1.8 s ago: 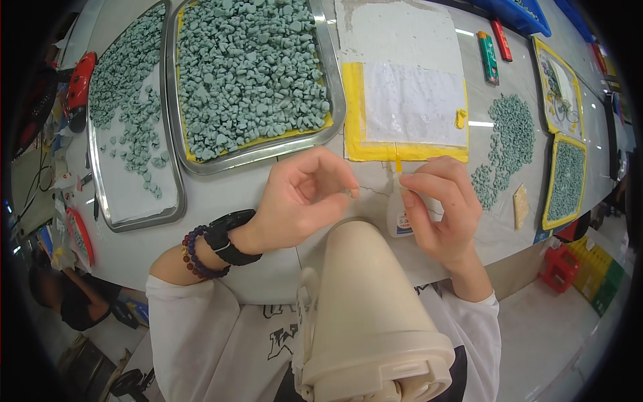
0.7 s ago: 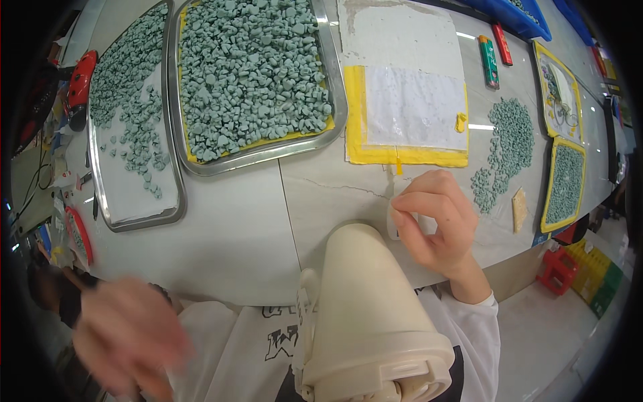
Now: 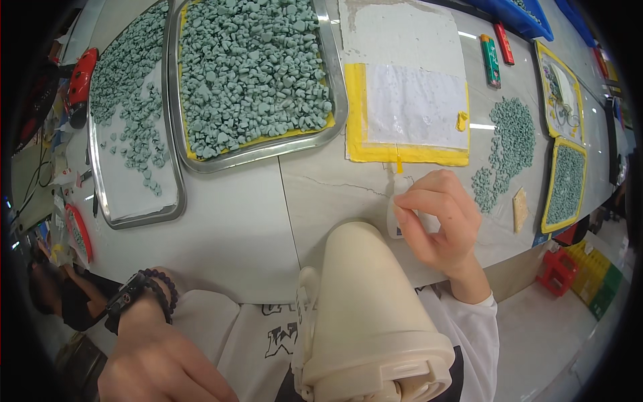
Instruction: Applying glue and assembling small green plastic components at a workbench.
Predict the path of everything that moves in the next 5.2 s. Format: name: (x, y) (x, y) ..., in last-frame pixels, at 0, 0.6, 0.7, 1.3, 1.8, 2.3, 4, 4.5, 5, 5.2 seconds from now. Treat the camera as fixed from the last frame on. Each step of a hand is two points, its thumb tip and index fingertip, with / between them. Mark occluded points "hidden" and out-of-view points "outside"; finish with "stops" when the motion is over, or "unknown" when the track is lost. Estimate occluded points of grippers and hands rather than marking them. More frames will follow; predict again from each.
white glue bottle with yellow nozzle: (397, 212) (397, 212) (397, 212) (397, 212) (402, 210) (435, 240) (439, 224) (441, 225) (440, 222) (430, 236)
small green plastic component: hidden hidden hidden (349, 168) (358, 184) stops
right hand: (404, 202)/(407, 197) (411, 197)/(413, 190) (409, 198)/(411, 191) (400, 201)/(400, 196) (408, 239)/(399, 193) (405, 280)/(417, 202) (429, 225)/(394, 202) (425, 228)/(396, 202) (424, 221)/(398, 197) (409, 226)/(407, 200)

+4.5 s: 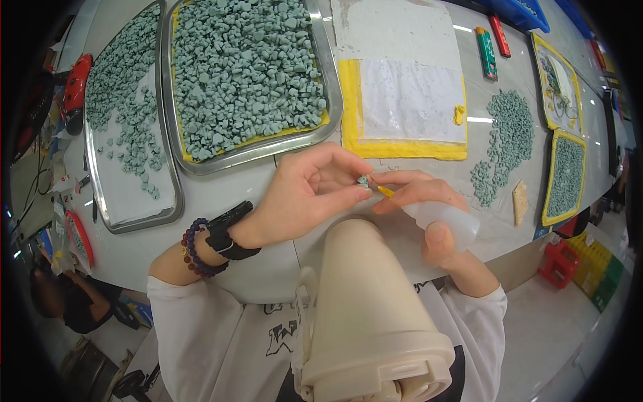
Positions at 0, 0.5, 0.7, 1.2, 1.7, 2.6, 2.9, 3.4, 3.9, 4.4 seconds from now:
white glue bottle with yellow nozzle: (442, 221) (440, 218) (430, 232) (398, 203) stops
small green plastic component: (363, 181) (363, 181) (361, 178) (363, 179) (370, 197) (365, 178) (366, 179) (362, 181) stops
left hand: (357, 195)/(365, 171) (356, 195)/(363, 171) (356, 194)/(362, 168) (360, 195)/(367, 168) (368, 206)/(386, 174) (352, 186)/(371, 162) (353, 188)/(373, 165) (349, 186)/(367, 168) (349, 190)/(368, 172) (352, 194)/(371, 173)
right hand: (426, 224)/(395, 198) (424, 217)/(398, 193) (410, 222)/(406, 195) (491, 184)/(493, 176) (485, 177)/(486, 174) (388, 189)/(384, 181) (388, 188)/(384, 179) (384, 193)/(381, 182) stops

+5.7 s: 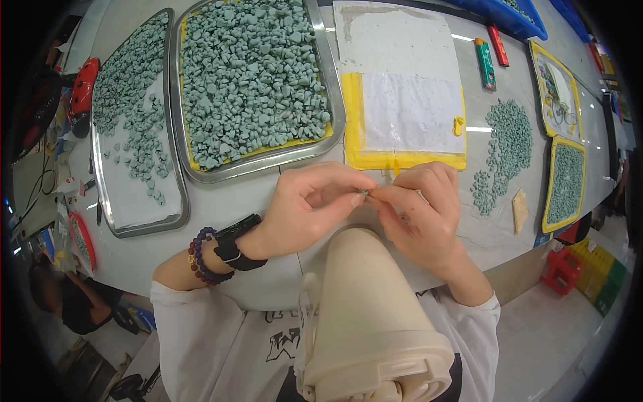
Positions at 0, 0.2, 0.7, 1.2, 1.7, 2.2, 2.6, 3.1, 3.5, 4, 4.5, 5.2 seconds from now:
white glue bottle with yellow nozzle: (399, 212) (399, 212) (399, 212) (399, 212) (399, 212) (420, 210) (414, 212) (465, 251) (446, 245) (439, 246) (433, 249) (429, 247)
left hand: (352, 201)/(369, 185) (353, 199)/(370, 181) (351, 201)/(369, 185) (174, 154)/(173, 135) (241, 87)/(244, 77) (228, 85)/(239, 72) (246, 142)/(255, 129) (358, 215)/(370, 183) (350, 204)/(361, 179) stops
right hand: (381, 199)/(382, 190) (383, 198)/(383, 191) (379, 202)/(385, 194) (436, 184)/(442, 170) (415, 234)/(412, 180) (411, 233)/(412, 188) (402, 233)/(411, 183) (418, 300)/(437, 210) (419, 295)/(410, 207) (420, 285)/(400, 201) (399, 290)/(389, 217) (401, 267)/(384, 216)

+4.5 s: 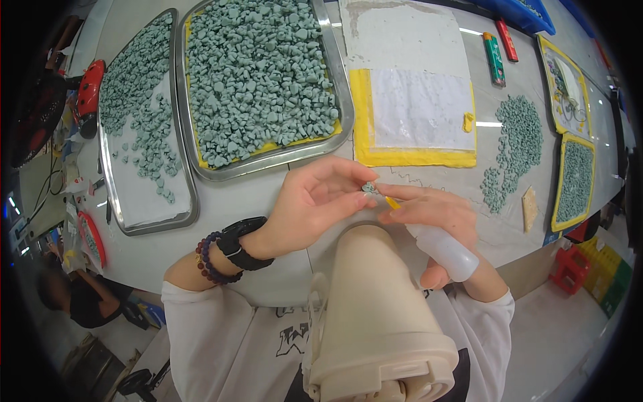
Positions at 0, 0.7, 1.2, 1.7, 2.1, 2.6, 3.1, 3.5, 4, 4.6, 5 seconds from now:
white glue bottle with yellow nozzle: (442, 248) (438, 246) (441, 244) (440, 242) (442, 244) (441, 243) (440, 243) (446, 244) (443, 241) (429, 207) (429, 207)
right hand: (408, 289)/(399, 215) (410, 267)/(394, 214) (412, 253)/(394, 212) (409, 250)/(394, 210) (412, 254)/(396, 213) (402, 246)/(396, 213) (408, 249)/(395, 211) (418, 251)/(402, 214) (413, 250)/(400, 213) (481, 196)/(479, 183) (493, 182)/(496, 179)

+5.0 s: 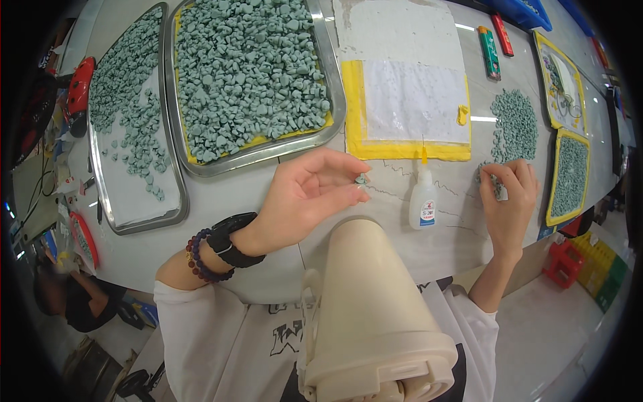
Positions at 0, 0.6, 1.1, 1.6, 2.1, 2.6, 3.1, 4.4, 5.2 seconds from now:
cream lidded tumbler: (375, 313) (375, 313) (375, 313) (375, 313) (375, 313) (375, 313) (381, 324) (388, 322) (396, 290)
small green plastic component: (360, 180) (361, 180) (364, 186) (363, 185) (359, 183) (347, 175) (365, 177) hidden hidden
right hand: (488, 175)/(491, 172) (487, 173)/(490, 170) (390, 198)/(382, 189) (387, 196)/(380, 187) (381, 200)/(376, 189) (420, 299)/(445, 209) outside/(454, 398) outside/(431, 328) (392, 374)/(338, 381)

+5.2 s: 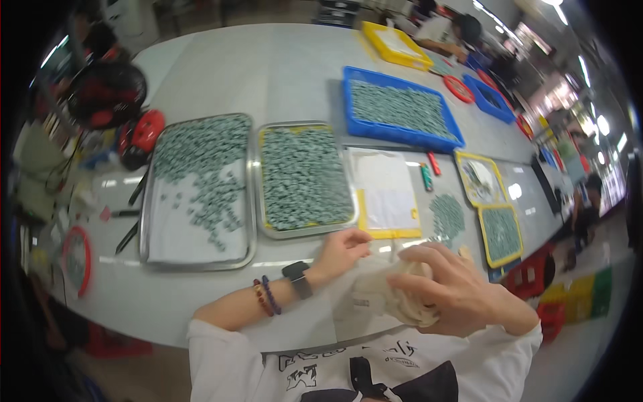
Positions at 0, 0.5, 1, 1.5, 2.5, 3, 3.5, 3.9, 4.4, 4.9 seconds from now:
cream lidded tumbler: (397, 291) (216, 38) hidden hidden (171, 87) stops
small green plastic component: hidden hidden hidden hidden (385, 269) (379, 260) (375, 258) stops
left hand: (367, 246)/(369, 240) (382, 246)/(381, 239) (333, 251)/(330, 246) (321, 243)/(319, 239) (372, 276)/(383, 262) (368, 269)/(372, 258) (367, 267)/(371, 254) (363, 268)/(370, 255) stops
right hand: (416, 318)/(396, 276) (241, 15)/outside (149, 62)/(166, 39) (153, 61)/(158, 43) (392, 273)/(395, 261) (385, 263)/(385, 249) (380, 261)/(383, 248) stops

